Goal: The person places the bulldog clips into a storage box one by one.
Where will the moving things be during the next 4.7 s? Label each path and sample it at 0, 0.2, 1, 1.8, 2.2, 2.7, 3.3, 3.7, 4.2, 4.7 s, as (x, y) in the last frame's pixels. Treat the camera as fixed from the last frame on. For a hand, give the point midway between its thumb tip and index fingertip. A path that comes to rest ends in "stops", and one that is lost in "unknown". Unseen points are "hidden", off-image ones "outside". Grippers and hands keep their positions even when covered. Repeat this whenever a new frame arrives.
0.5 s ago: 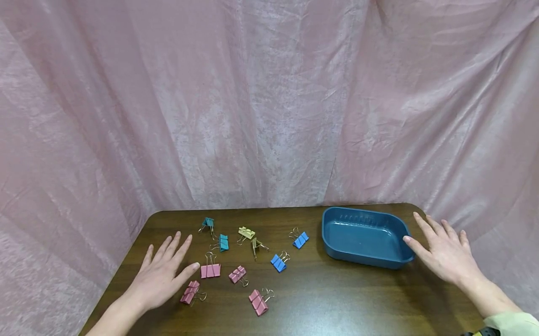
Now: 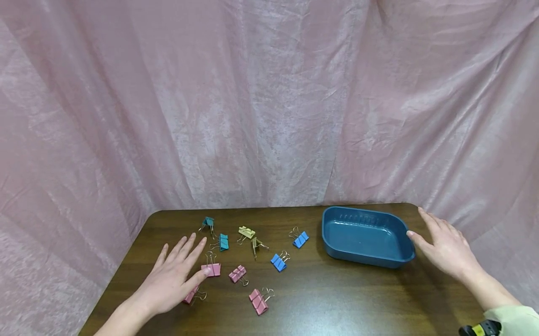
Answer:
blue plastic storage box: (368, 237) (368, 237) (368, 237) (368, 237) (368, 237) (369, 239) (367, 252) (366, 259) (361, 264) (360, 265)
right hand: (409, 218) (410, 216) (410, 215) (407, 228) (404, 229) (403, 233) (400, 244) (399, 250) (395, 253) (394, 253)

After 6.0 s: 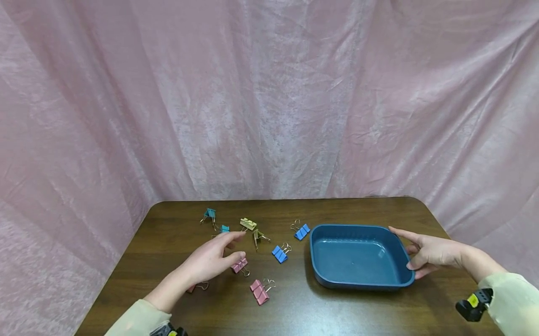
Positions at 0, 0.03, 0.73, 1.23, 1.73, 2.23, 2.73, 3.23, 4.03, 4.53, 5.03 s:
small pink bulldog clip: (239, 265) (239, 265) (239, 265) (239, 265) (240, 264) (241, 263) (241, 264) (242, 263) (240, 262) (239, 260) (245, 252)
left hand: (243, 242) (243, 242) (240, 244) (239, 254) (241, 262) (241, 263) (241, 265) (238, 264) (233, 256) (233, 251) (240, 243)

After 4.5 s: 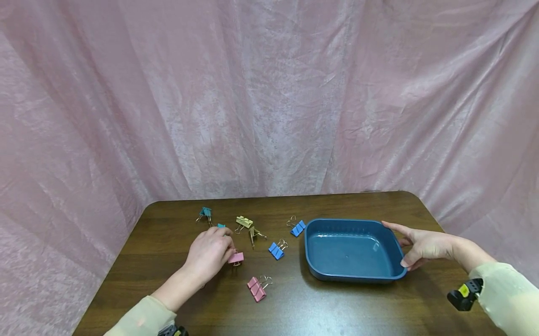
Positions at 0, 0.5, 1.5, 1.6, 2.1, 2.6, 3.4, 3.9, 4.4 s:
small pink bulldog clip: (236, 258) (242, 249) (263, 241) (264, 242) (267, 244) (286, 241) (303, 241) (317, 244) (320, 248)
left hand: (229, 249) (236, 241) (258, 233) (259, 234) (263, 235) (281, 232) (299, 232) (312, 234) (317, 239)

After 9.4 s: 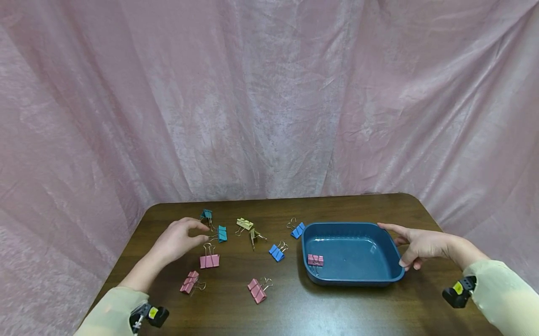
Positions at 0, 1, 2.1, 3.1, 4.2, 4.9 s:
large pink bulldog clip: (210, 261) (210, 261) (210, 261) (210, 258) (210, 254) (216, 252)
left hand: (206, 233) (202, 242) (203, 245) (203, 245) (202, 242) (208, 239)

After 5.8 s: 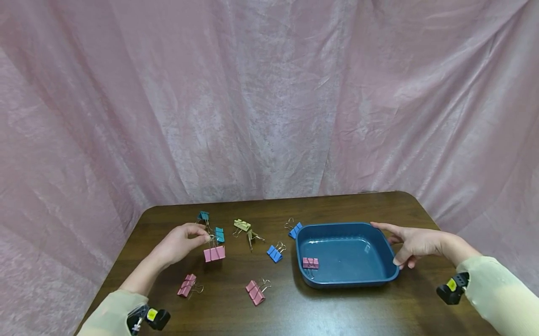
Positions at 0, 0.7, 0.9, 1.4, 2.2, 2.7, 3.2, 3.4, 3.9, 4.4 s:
large pink bulldog clip: (215, 253) (224, 247) (226, 246) (234, 245) (240, 244) (250, 242) (259, 240) (264, 240) (277, 239) (289, 239)
left hand: (208, 238) (218, 233) (219, 232) (227, 230) (233, 229) (243, 226) (253, 224) (258, 223) (270, 222) (283, 222)

